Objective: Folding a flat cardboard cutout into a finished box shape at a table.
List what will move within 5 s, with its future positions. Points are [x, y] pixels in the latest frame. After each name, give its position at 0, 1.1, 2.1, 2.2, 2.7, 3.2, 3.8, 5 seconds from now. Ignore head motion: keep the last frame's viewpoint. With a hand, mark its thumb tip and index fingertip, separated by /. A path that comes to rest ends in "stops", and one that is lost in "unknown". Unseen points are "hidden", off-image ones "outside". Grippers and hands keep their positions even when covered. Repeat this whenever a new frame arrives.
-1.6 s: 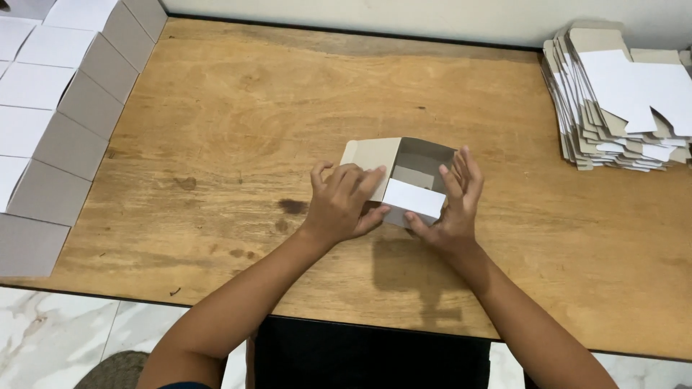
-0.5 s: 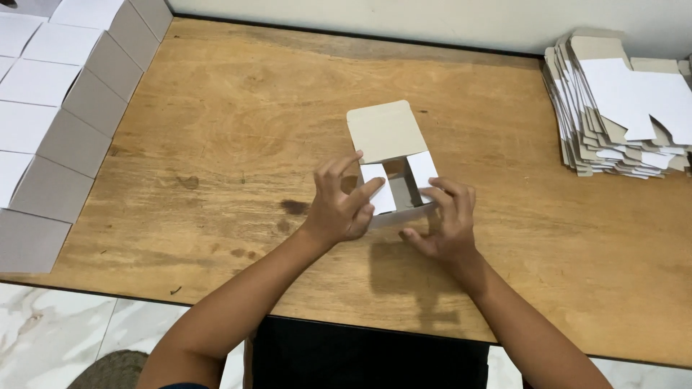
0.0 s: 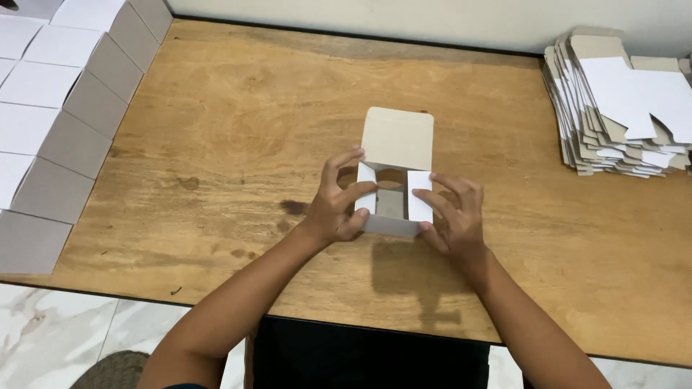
small white cardboard box: [394, 194] [396, 199] [393, 179] [396, 179] [394, 185] [395, 187] [413, 197] [399, 183]
left hand: [369, 211]/[372, 190] [373, 212]/[376, 191] [387, 208]/[374, 182] [390, 208]/[379, 182] [390, 219]/[385, 211] [393, 219]/[389, 213] [391, 233]/[394, 217] [378, 215]/[387, 206]
right hand: [424, 227]/[417, 192] [418, 210]/[419, 186] [409, 210]/[411, 205] [409, 209]/[412, 203] [404, 216]/[407, 209] [402, 220]/[405, 205] [417, 241]/[431, 210] [403, 218]/[409, 202]

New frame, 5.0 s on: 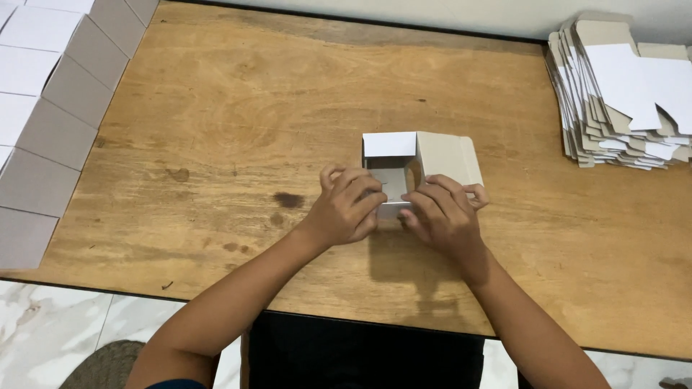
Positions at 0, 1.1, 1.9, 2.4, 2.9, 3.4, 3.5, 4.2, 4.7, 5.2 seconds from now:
small white cardboard box: [396, 175] [392, 182] [391, 191] [386, 191] [386, 197] [387, 193] [386, 193] [393, 190] stops
left hand: [374, 208]/[383, 199] [391, 223]/[380, 216] [372, 251]/[379, 197] [369, 224]/[368, 171] [367, 222]/[377, 178] [372, 197]/[337, 160] [362, 192]/[336, 165] [368, 212]/[335, 190] [346, 222]/[344, 175] [341, 205]/[341, 172]
right hand: [400, 212]/[407, 195] [397, 223]/[402, 207] [387, 238]/[385, 218] [385, 238]/[390, 213] [383, 241]/[390, 204] [401, 237]/[425, 182] [408, 233]/[432, 183] [419, 215]/[451, 193] [437, 213]/[457, 192] [434, 211]/[457, 189]

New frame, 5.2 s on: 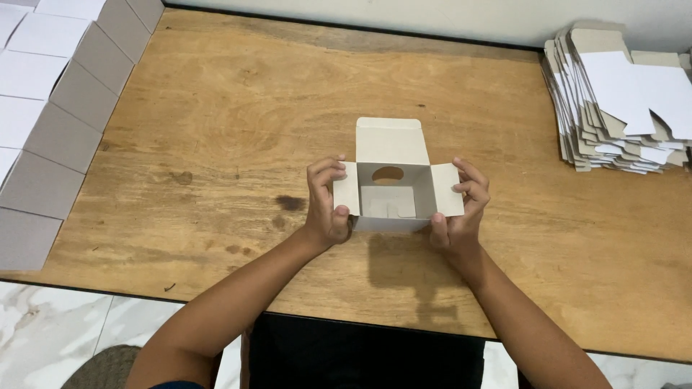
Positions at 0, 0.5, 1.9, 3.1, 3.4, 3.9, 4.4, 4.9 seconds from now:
small white cardboard box: [394, 193] [393, 195] [390, 183] [395, 185] [395, 183] [404, 179] [401, 174] [402, 173]
left hand: [344, 208]/[344, 176] [349, 221]/[341, 174] [387, 217]/[378, 198] [369, 205]/[377, 176] [364, 196]/[368, 189] [375, 202]/[372, 201] [379, 209]/[372, 211] [374, 204]/[352, 215]
right hand: [435, 214]/[457, 192] [437, 217]/[456, 191] [400, 225]/[402, 193] [409, 221]/[419, 174] [413, 219]/[420, 173] [411, 217]/[412, 203] [404, 217]/[411, 209] [418, 214]/[417, 206]

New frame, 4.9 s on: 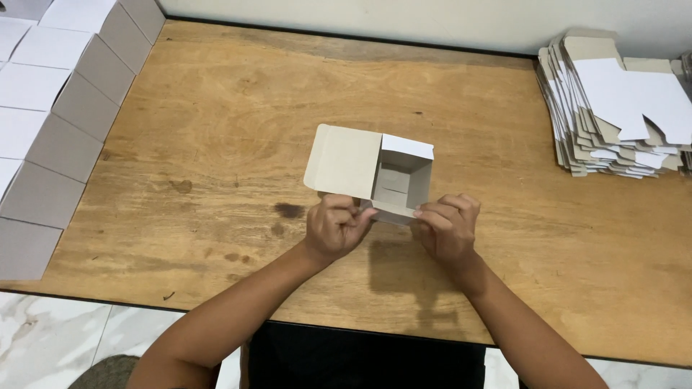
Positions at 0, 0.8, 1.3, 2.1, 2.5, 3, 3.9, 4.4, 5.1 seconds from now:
small white cardboard box: [400, 179] [397, 182] [397, 182] [395, 183] [395, 187] [401, 202] stops
left hand: [372, 210]/[350, 222] [380, 219]/[389, 203] [377, 214]/[385, 201] [379, 216]/[367, 173] [361, 199]/[364, 186] [377, 226]/[386, 202] [383, 240]/[391, 200] [369, 210]/[381, 187] [373, 233]/[380, 186]
right hand: [416, 219]/[416, 213] [408, 215]/[413, 186] [408, 215]/[410, 195] [415, 222]/[422, 187] [411, 218]/[421, 204] [428, 234]/[407, 209] [429, 237]/[407, 213] [439, 212]/[420, 183] [442, 209]/[422, 195]

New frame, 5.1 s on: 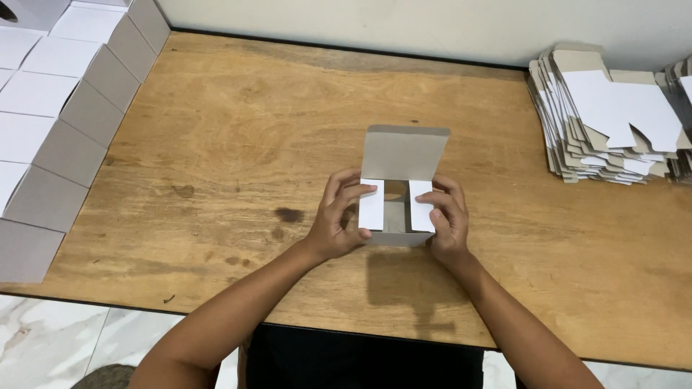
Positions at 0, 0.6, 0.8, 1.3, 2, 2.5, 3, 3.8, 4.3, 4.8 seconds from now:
left hand: [370, 234]/[377, 189] [382, 233]/[371, 196] [381, 229]/[350, 183] [372, 244]/[376, 204] [387, 222]/[388, 209] [393, 226]/[393, 223] [388, 223]/[392, 220] [386, 224]/[397, 216] [377, 217]/[387, 202] [371, 214]/[382, 207]
right hand: [437, 212]/[418, 199] [418, 232]/[427, 196] [415, 229]/[454, 180] [434, 250]/[424, 210] [411, 216]/[415, 216] [405, 219]/[407, 225] [419, 220]/[416, 218] [425, 217]/[427, 217] [428, 214]/[427, 206] [428, 211]/[431, 210]

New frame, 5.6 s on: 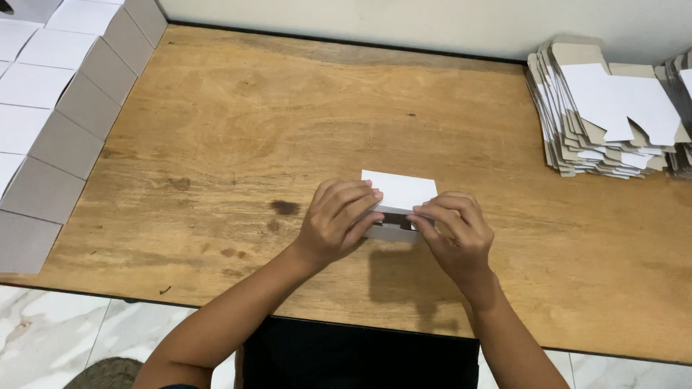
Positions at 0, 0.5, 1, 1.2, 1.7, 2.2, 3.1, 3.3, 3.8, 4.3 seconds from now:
small white cardboard box: [397, 204] [398, 204] [394, 203] [396, 201] [397, 195] [395, 191] [394, 186] [395, 187] [382, 184] [382, 182]
left hand: [384, 213]/[381, 197] [385, 214]/[384, 201] [380, 214]/[382, 199] [378, 215]/[376, 194] [379, 204]/[374, 190] [367, 193]/[368, 187] [369, 195]/[370, 188] [373, 197]/[373, 192] [379, 207]/[388, 191] [372, 200]/[375, 183]
right hand: [413, 211]/[416, 207] [409, 214]/[421, 196] [412, 207]/[424, 196] [417, 207]/[429, 195] [416, 202]/[425, 191] [425, 198]/[424, 194] [426, 196]/[429, 186] [427, 197]/[429, 188] [417, 205]/[411, 200] [416, 205]/[411, 198]

